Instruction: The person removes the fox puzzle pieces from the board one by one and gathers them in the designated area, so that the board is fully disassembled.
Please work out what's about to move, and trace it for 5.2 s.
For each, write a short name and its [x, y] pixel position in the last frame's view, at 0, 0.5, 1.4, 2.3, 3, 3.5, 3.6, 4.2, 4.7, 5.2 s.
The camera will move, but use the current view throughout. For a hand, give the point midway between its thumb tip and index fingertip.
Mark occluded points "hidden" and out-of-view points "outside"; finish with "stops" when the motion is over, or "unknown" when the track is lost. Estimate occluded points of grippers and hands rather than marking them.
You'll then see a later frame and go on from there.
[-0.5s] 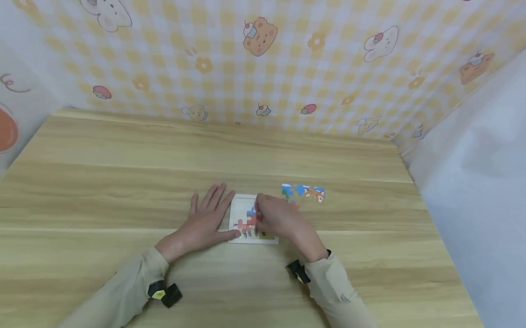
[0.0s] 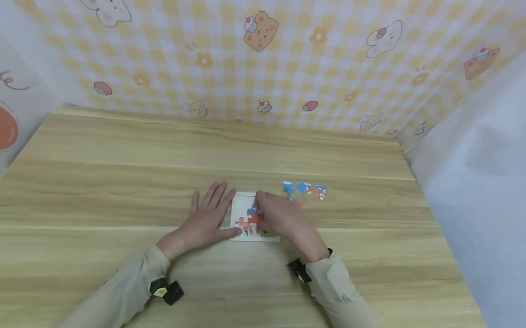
orange and blue fox-back puzzle piece: [253, 216] [256, 215] [269, 209] [311, 202] [310, 205] stops
right hand: [255, 218] [257, 217] [274, 207] [313, 203] [311, 208] stops

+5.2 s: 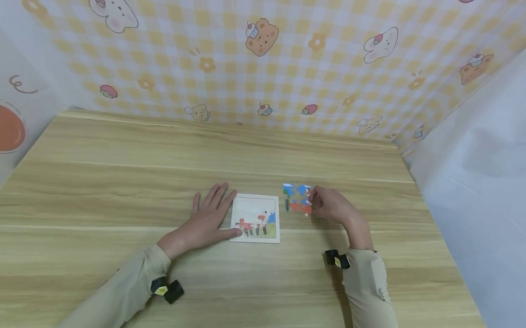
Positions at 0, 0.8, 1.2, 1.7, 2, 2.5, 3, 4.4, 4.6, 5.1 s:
right hand: [311, 208] [303, 196] [289, 202] [275, 214] [272, 217] stops

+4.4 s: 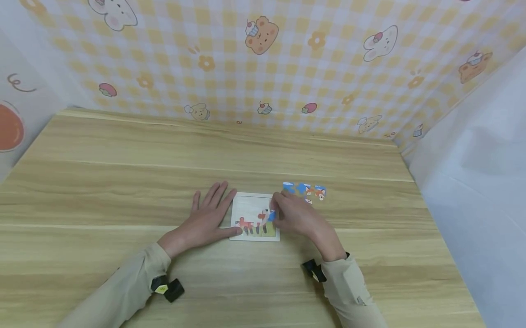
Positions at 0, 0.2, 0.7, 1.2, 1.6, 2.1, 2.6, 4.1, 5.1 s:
white and blue fox-chest puzzle piece: [267, 216] [267, 216] [267, 216] [267, 216] [268, 216] [268, 216] [269, 215] [311, 204] [321, 208]
right hand: [272, 218] [272, 218] [272, 218] [272, 218] [273, 219] [272, 220] [273, 219] [316, 207] [325, 211]

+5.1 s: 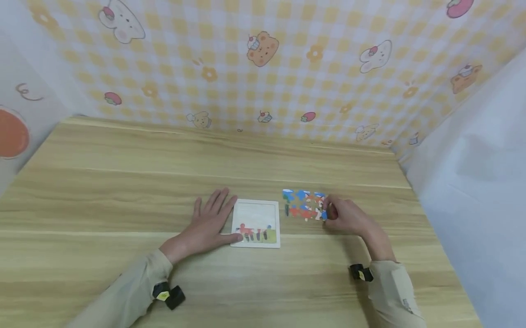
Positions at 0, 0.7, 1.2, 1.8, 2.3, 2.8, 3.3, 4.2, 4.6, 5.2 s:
right hand: [325, 218] [324, 218] [324, 215] [272, 226] [249, 230] [246, 236] stops

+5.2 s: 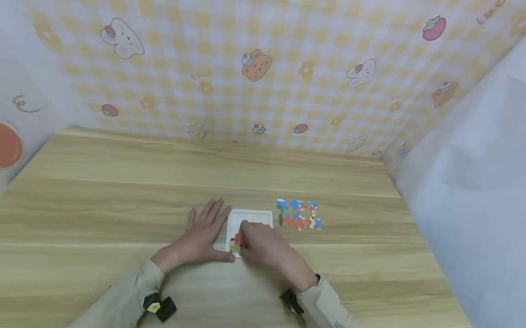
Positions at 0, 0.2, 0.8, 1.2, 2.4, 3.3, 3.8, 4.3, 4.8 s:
green and orange corner puzzle piece: [236, 243] [236, 244] [235, 242] [235, 243] [287, 222] [286, 236] [286, 236] [285, 236] hidden
right hand: [239, 247] [238, 247] [238, 245] [238, 246] [290, 228] [290, 241] [290, 241] [291, 241] [276, 242]

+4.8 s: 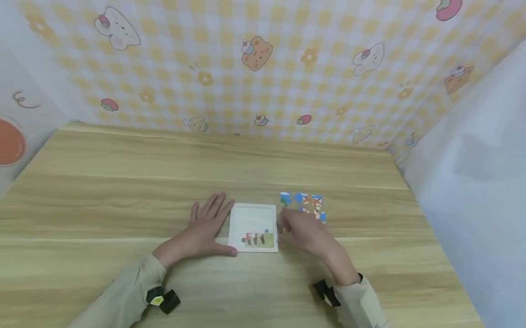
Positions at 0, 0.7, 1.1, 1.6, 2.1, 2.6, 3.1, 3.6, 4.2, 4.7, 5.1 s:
green fox-legs puzzle piece: [253, 241] [252, 240] [252, 239] [253, 240] [253, 241] [253, 241] [254, 237] [270, 218] [304, 221] [306, 232] [307, 233]
right hand: [279, 236] [257, 242] [256, 243] [257, 242] [258, 240] [259, 241] [260, 238] [278, 221] [312, 223] [313, 233] [314, 235]

